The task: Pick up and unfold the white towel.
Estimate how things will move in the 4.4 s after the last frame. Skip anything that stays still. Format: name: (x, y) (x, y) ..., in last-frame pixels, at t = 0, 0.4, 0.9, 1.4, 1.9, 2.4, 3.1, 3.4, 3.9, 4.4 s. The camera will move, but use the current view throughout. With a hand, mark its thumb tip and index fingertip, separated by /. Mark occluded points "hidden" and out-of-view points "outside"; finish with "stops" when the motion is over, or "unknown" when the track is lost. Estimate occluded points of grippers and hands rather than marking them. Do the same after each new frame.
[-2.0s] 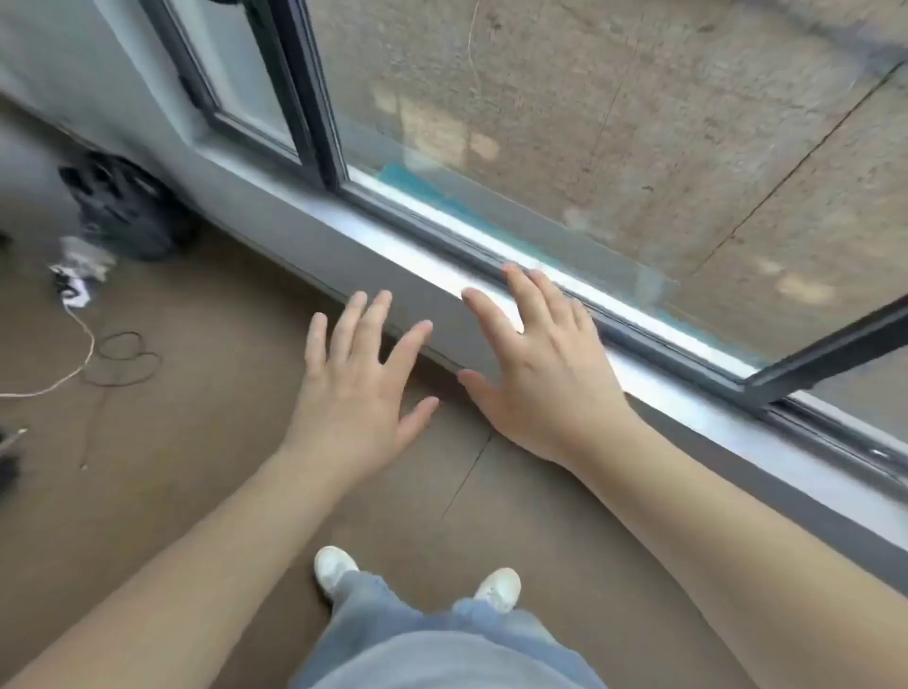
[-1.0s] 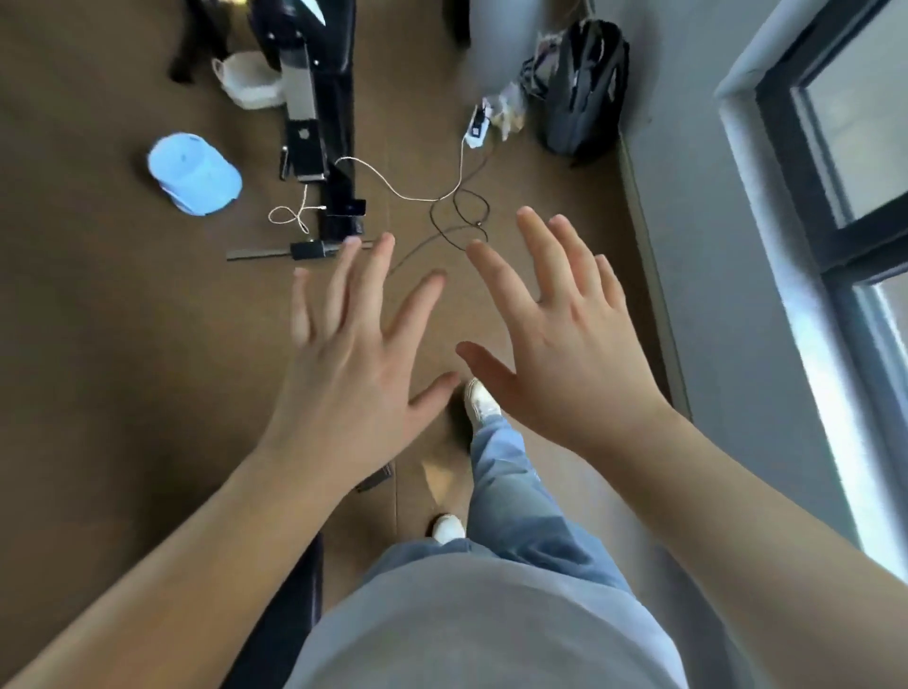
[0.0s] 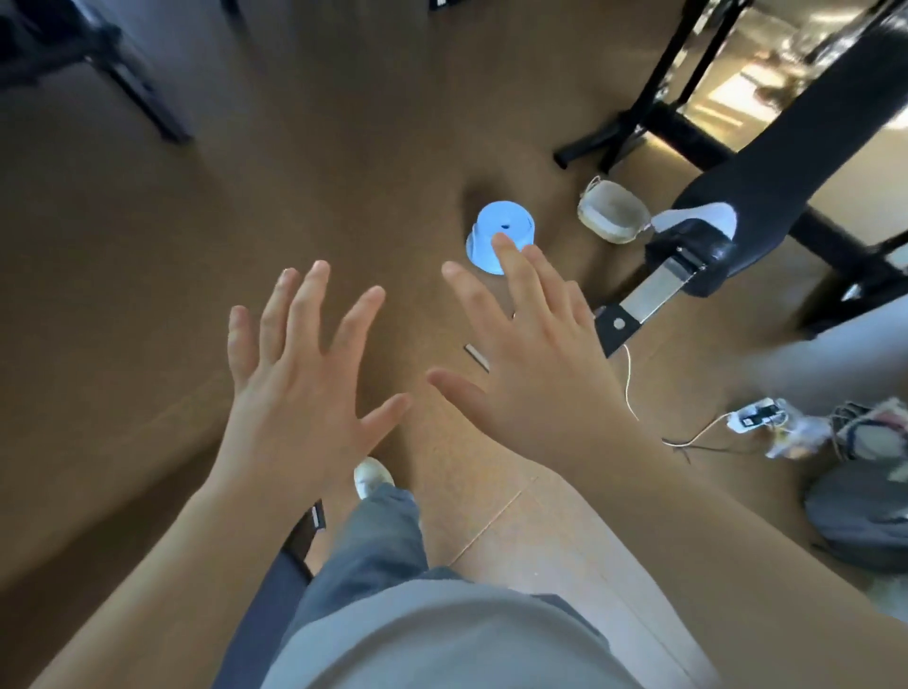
left hand: (406, 395)/(365, 289) (319, 168)/(292, 80) outside outside outside outside outside outside (776, 64)/(825, 63) (721, 176)/(759, 177)
right hand: (431, 368)/(458, 263) (342, 131)/(371, 58) outside outside outside outside outside outside (797, 68)/(837, 77) (732, 180)/(762, 190)

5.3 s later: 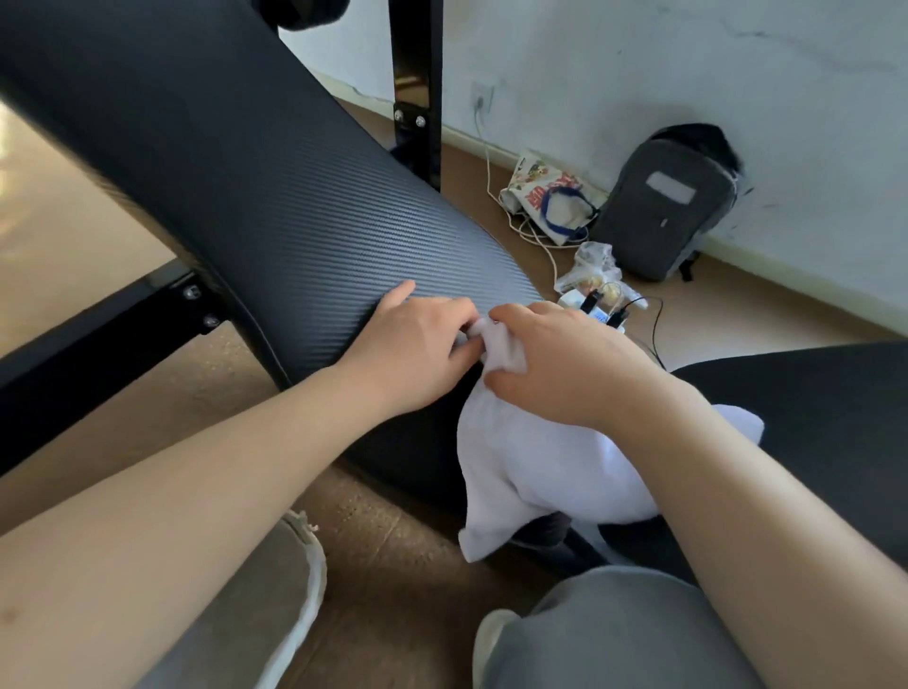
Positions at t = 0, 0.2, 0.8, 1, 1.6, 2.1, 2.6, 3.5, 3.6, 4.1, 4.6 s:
white towel: (539, 448) (555, 466) (580, 435) (560, 400) (605, 508) (674, 575) outside outside outside outside outside
left hand: (481, 331)/(466, 340) (493, 307)/(480, 319) (539, 387)/(512, 341) (520, 354)/(504, 367) (507, 327)/(525, 343) (566, 459)/(547, 441) (494, 409)/(517, 378) (599, 421)/(565, 380) (613, 425)/(591, 419) (636, 416)/(678, 398) (654, 469)/(641, 390)
right hand: (491, 368)/(496, 335) (514, 355)/(505, 296) (564, 273)/(565, 271) (551, 268)/(563, 273) (519, 455)/(515, 296) (602, 359)/(598, 365) (560, 500)/(558, 381) (609, 446)/(638, 429) (612, 459)/(616, 372) (612, 472)/(640, 380) (758, 373)/(738, 321)

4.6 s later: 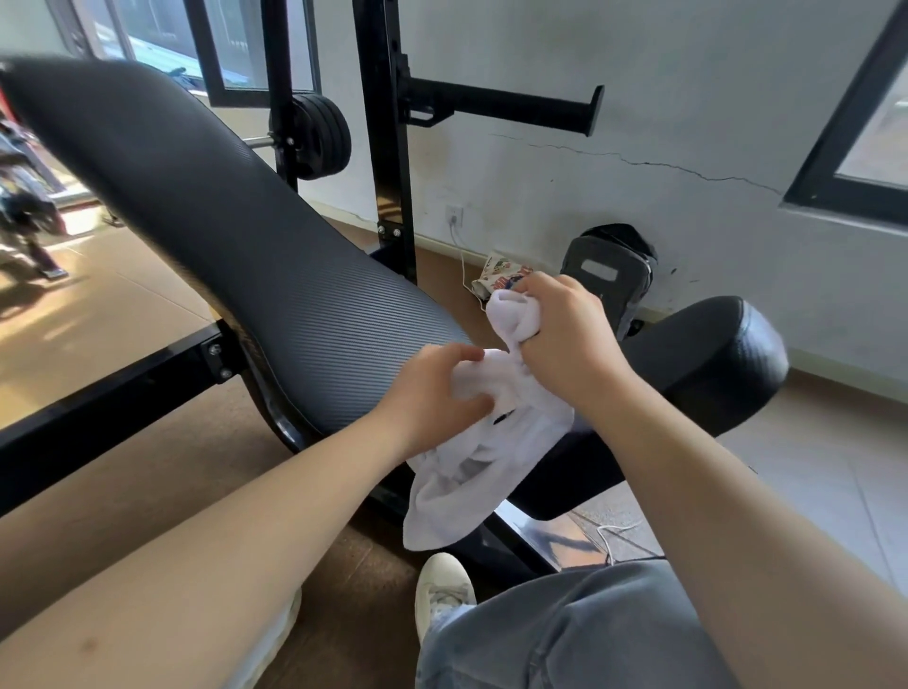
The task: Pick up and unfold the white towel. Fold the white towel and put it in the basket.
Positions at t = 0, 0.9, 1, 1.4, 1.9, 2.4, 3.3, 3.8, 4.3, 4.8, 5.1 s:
white towel: (490, 433) (477, 424) (478, 418) (484, 357) (449, 396) (423, 418) (392, 471) (375, 462) (336, 470) (291, 424) (284, 418)
left hand: (486, 398)/(483, 357) (470, 431)/(469, 352) (467, 426)/(468, 349) (479, 406)/(475, 361) (425, 324)/(442, 330) (365, 300)/(367, 294) (341, 324)/(345, 305) (266, 281)/(267, 275) (136, 248)/(167, 303) (37, 236)/(63, 252) (73, 240)/(56, 302)
right hand: (527, 330)/(512, 303) (509, 403)/(488, 367) (526, 385)/(504, 370) (521, 305)/(492, 263) (462, 406)/(435, 305) (393, 328)/(423, 355) (292, 361)/(319, 358) (355, 321)/(361, 341) (340, 326)/(330, 333) (356, 288)/(363, 301) (334, 266)/(316, 225)

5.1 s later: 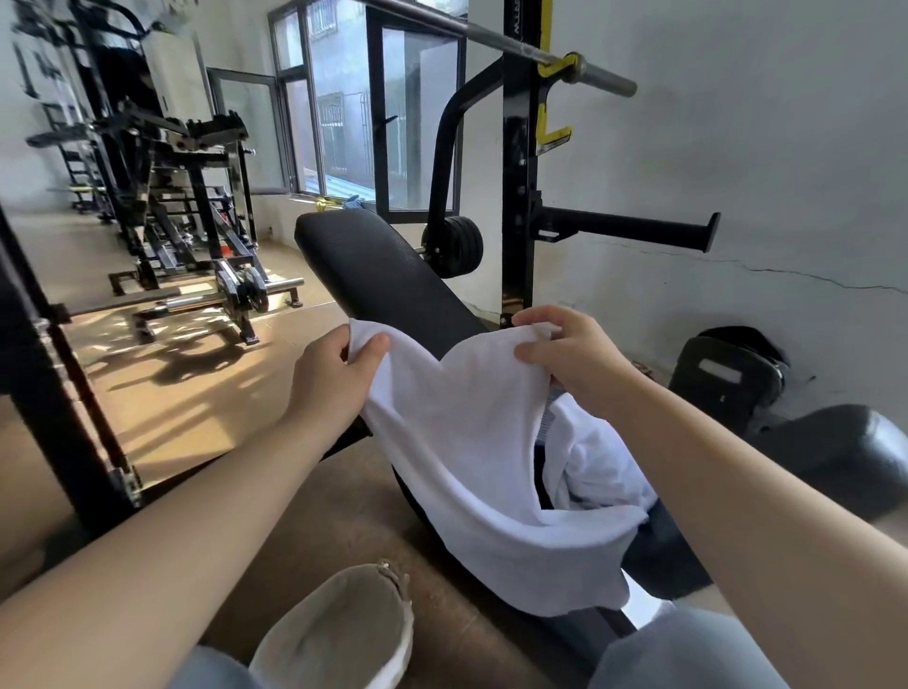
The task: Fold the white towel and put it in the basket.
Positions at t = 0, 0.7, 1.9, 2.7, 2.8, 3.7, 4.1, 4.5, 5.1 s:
white towel: (475, 455) (455, 460) (456, 404) (431, 376) (433, 374) (428, 360) (438, 380) stops
left hand: (381, 330)/(357, 363) (340, 330)/(340, 341) (318, 277)/(315, 272) (327, 262)/(324, 254) (327, 256)/(324, 251) (329, 252)/(310, 234) (350, 266)/(351, 244) (376, 303)/(380, 284) (446, 388)/(455, 374)
right hand: (519, 354)/(512, 327) (537, 366)/(515, 363) (476, 239)/(468, 240) (447, 242)/(440, 242) (445, 239)/(437, 240) (419, 257)/(427, 248) (428, 274)/(433, 262) (452, 312)/(456, 294) (514, 395)/(511, 372)

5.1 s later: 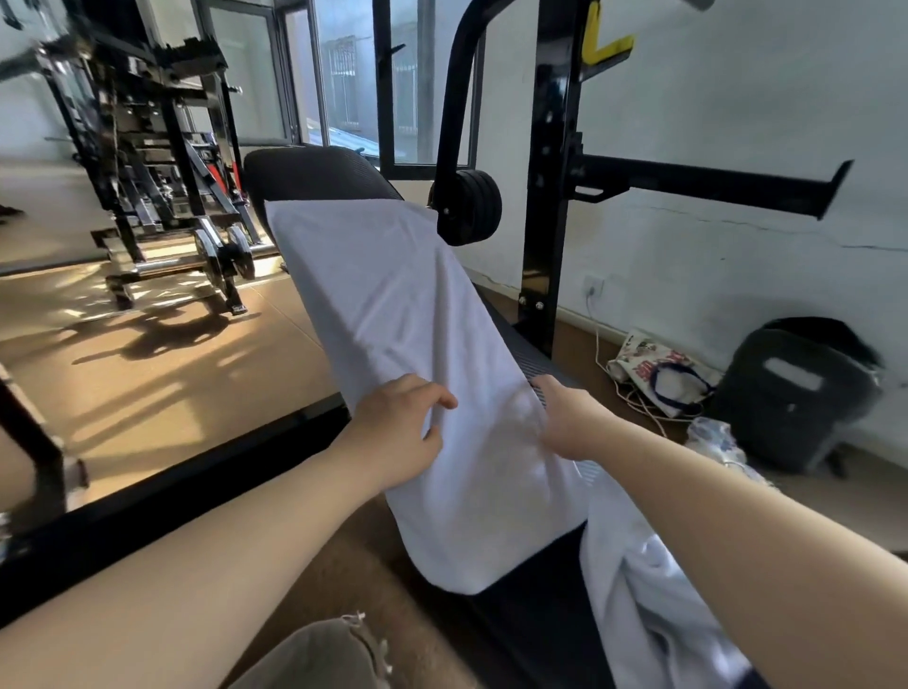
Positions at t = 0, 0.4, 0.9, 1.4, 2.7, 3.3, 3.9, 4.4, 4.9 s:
white towel: (433, 384) (444, 383) (441, 375) (456, 376) (445, 362) (433, 342) (426, 344) (422, 336) (422, 354)
left hand: (438, 420)/(453, 397) (485, 471)/(500, 435) (520, 527)/(537, 504) (531, 569)/(557, 551) (565, 498)/(551, 503) (403, 342)/(411, 351) (322, 274)/(324, 278) (285, 242)/(285, 241) (293, 265)/(291, 263)
right hand: (541, 425)/(535, 387) (603, 425)/(594, 396) (621, 460)/(618, 441) (666, 449)/(657, 423) (632, 416)/(610, 397) (589, 325)/(581, 328) (532, 248)/(531, 246) (476, 203)/(472, 205) (438, 231)/(441, 243)

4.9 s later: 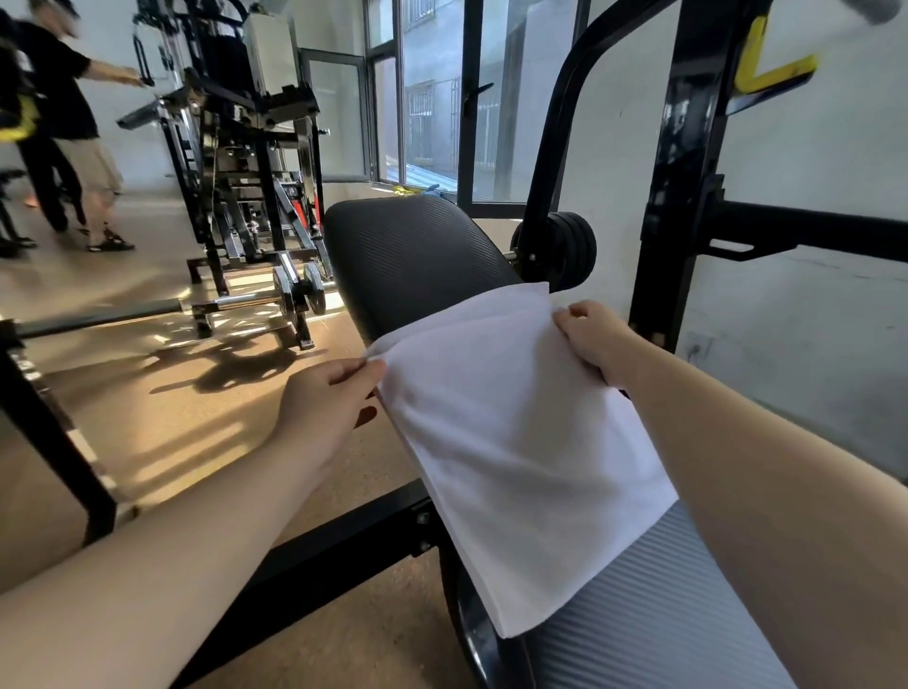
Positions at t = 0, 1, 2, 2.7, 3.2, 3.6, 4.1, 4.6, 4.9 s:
white towel: (514, 448) (504, 439) (473, 430) (421, 560) outside outside outside outside outside
left hand: (375, 355)/(371, 348) (356, 348)/(359, 346) (279, 347)/(279, 346) (84, 421)/(89, 412) outside outside outside outside outside
right hand: (555, 305)/(553, 318) (525, 280)/(518, 281) (536, 239)/(527, 234) (613, 316)/(592, 310) (485, 581)/(462, 566) (474, 610)/(463, 602) (409, 626)/(409, 589) (326, 637)/(327, 621) outside

